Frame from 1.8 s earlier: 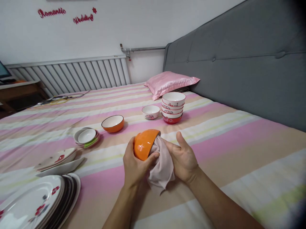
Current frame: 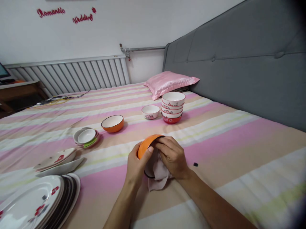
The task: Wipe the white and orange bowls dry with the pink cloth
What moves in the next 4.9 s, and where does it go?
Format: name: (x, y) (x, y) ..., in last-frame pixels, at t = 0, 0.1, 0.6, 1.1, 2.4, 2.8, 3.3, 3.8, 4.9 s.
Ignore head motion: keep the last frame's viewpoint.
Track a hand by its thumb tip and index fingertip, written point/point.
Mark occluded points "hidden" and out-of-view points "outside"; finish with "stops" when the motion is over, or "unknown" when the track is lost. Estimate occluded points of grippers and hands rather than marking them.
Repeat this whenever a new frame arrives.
orange bowl with white interior: (151, 151) (151, 151) (153, 151) (152, 151) (150, 149) (146, 147) (125, 142) (92, 168) outside
pink cloth: (159, 173) (159, 173) (160, 180) (160, 184) (165, 175) (159, 175) (147, 165) (143, 171) hidden
left hand: (152, 146)/(150, 141) (153, 147)/(151, 141) (150, 147)/(148, 143) (148, 146)/(147, 144) (137, 145)/(144, 142) (133, 144)/(137, 140) (109, 146)/(113, 134) (58, 185)/(71, 158) outside
right hand: (159, 147)/(149, 144) (159, 146)/(149, 143) (157, 154)/(147, 150) (154, 168)/(142, 168) (170, 132)/(159, 134) (166, 132)/(155, 135) (149, 156)/(154, 148) (148, 160)/(153, 159) unknown

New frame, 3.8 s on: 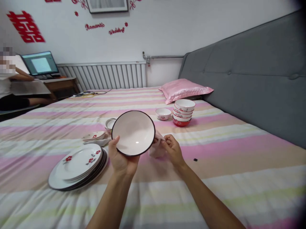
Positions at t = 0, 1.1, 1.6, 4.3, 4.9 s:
orange bowl with white interior: (133, 134) (133, 188) (128, 187) (93, 192) (92, 193)
pink cloth: (157, 147) hidden (165, 185) (155, 183) (154, 183)
left hand: (121, 136)/(124, 127) (120, 189)/(126, 182) (115, 190)/(123, 182) (78, 201)/(85, 187) (77, 201)/(86, 188)

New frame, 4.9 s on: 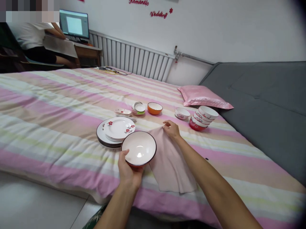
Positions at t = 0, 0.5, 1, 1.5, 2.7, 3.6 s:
orange bowl with white interior: (139, 149) (138, 148) (138, 148) (138, 148) (154, 147) (175, 153)
left hand: (131, 150)/(131, 144) (131, 149)/(130, 143) (131, 149)/(131, 144) (131, 149)/(130, 144) (147, 147)/(146, 142) (175, 149)/(166, 147)
right hand: (164, 127)/(163, 123) (167, 127)/(168, 126) (160, 125)/(161, 121) (169, 147)/(160, 141) (195, 148)/(192, 151) unknown

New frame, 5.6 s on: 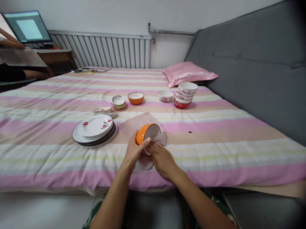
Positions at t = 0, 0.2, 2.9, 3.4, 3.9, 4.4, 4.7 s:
right hand: (152, 156)/(143, 146) (151, 152)/(145, 147) (148, 153)/(144, 147) (148, 153)/(144, 148) (149, 153)/(144, 148) (149, 152)/(146, 152) (149, 152)/(145, 150)

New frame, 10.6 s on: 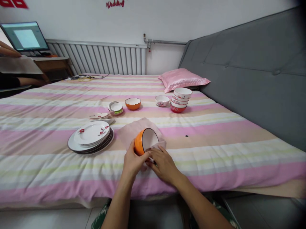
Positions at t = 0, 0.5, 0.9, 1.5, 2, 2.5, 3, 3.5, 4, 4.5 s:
left hand: (148, 151)/(139, 138) (144, 143)/(137, 140) (149, 144)/(141, 138) (152, 151)/(146, 145) (144, 144)/(141, 150) (149, 145)/(145, 145) (153, 153)/(143, 147) (149, 146)/(142, 146) (144, 144)/(141, 148) (143, 142)/(142, 149)
right hand: (148, 162)/(145, 154) (150, 165)/(144, 154) (148, 164)/(144, 152) (147, 159)/(145, 153) (148, 164)/(144, 155) (147, 163)/(145, 155) (146, 160)/(144, 156) (152, 160)/(145, 154) (152, 162)/(145, 156) (155, 160)/(146, 158)

